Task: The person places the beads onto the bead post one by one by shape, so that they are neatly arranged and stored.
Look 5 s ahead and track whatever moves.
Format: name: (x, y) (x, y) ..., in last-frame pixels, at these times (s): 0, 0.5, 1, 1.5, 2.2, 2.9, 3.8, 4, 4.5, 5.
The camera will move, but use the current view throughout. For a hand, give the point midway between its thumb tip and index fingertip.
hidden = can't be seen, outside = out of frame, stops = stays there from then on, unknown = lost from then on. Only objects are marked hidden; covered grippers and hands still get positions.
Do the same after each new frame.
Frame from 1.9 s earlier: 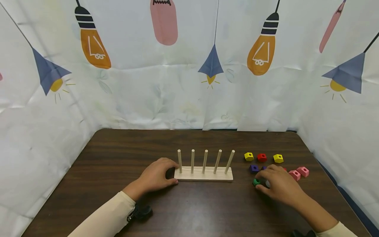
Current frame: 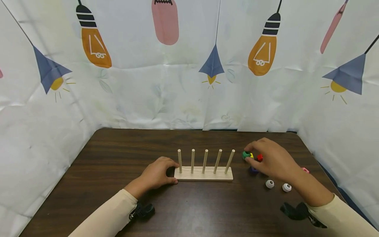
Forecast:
green round bead: (246, 155) (242, 148) (238, 145) (231, 144) (221, 146) (212, 148) (200, 146) (197, 147) (190, 146) (184, 147)
right hand: (242, 158) (238, 152) (233, 148) (227, 147) (216, 150) (206, 152) (194, 149) (191, 149) (183, 149) (177, 149)

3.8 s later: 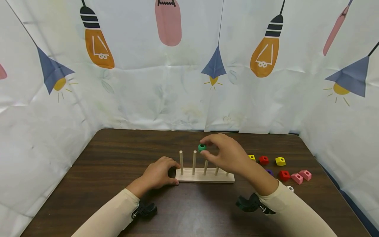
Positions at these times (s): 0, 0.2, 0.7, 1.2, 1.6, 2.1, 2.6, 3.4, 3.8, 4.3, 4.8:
green round bead: (202, 147) (199, 148) (192, 147) (186, 148) (183, 148) (180, 150) (181, 153) (181, 159) (182, 167) (182, 170) (182, 172)
right hand: (196, 150) (193, 150) (185, 150) (179, 150) (176, 150) (172, 151) (174, 152) (181, 152) (181, 159) (180, 163) (182, 167)

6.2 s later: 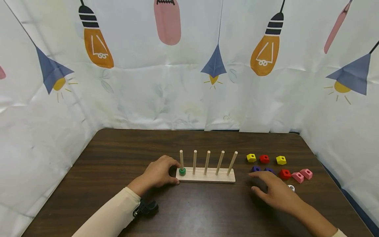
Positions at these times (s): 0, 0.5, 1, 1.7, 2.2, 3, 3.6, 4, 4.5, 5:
white round bead: (272, 185) (272, 185) (265, 185) (250, 170) (246, 159) (242, 150) (235, 149) (229, 149) (221, 150) (213, 150)
right hand: (246, 185) (262, 188) (258, 187) (246, 174) (242, 163) (238, 153) (229, 152) (224, 152) (215, 153) (207, 153)

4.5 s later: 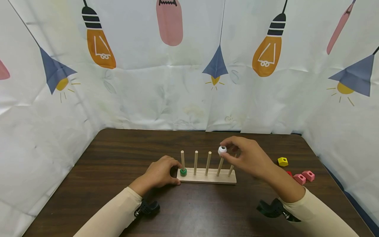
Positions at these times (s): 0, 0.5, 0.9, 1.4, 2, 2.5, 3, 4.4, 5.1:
white round bead: (222, 151) (214, 151) (211, 150) (204, 150) (198, 148) (192, 148) (186, 147) (183, 156) (183, 168)
right hand: (217, 154) (208, 154) (204, 153) (196, 153) (191, 151) (185, 150) (178, 148) (179, 149) (182, 158)

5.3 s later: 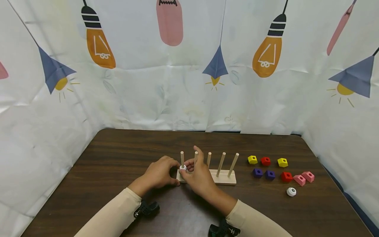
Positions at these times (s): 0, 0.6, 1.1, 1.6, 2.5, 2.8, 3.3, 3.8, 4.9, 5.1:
white round bead: (291, 192) (291, 192) (291, 192) (291, 192) (291, 192) (291, 192) (288, 191) (269, 187) (253, 168) (252, 164)
right hand: (181, 160) (184, 174) (200, 191) (223, 190) (273, 189) (282, 194) (281, 195) (262, 191) (248, 170) (247, 167)

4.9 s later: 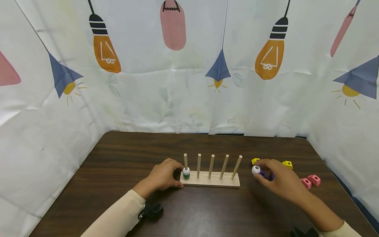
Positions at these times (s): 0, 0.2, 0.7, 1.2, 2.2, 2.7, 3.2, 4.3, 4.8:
white round bead: (256, 170) (255, 166) (252, 159) (248, 155) (233, 152) (225, 151) (218, 152) (203, 151) (197, 151)
right hand: (252, 173) (250, 169) (246, 162) (243, 157) (228, 155) (220, 154) (212, 155) (196, 154) (190, 154)

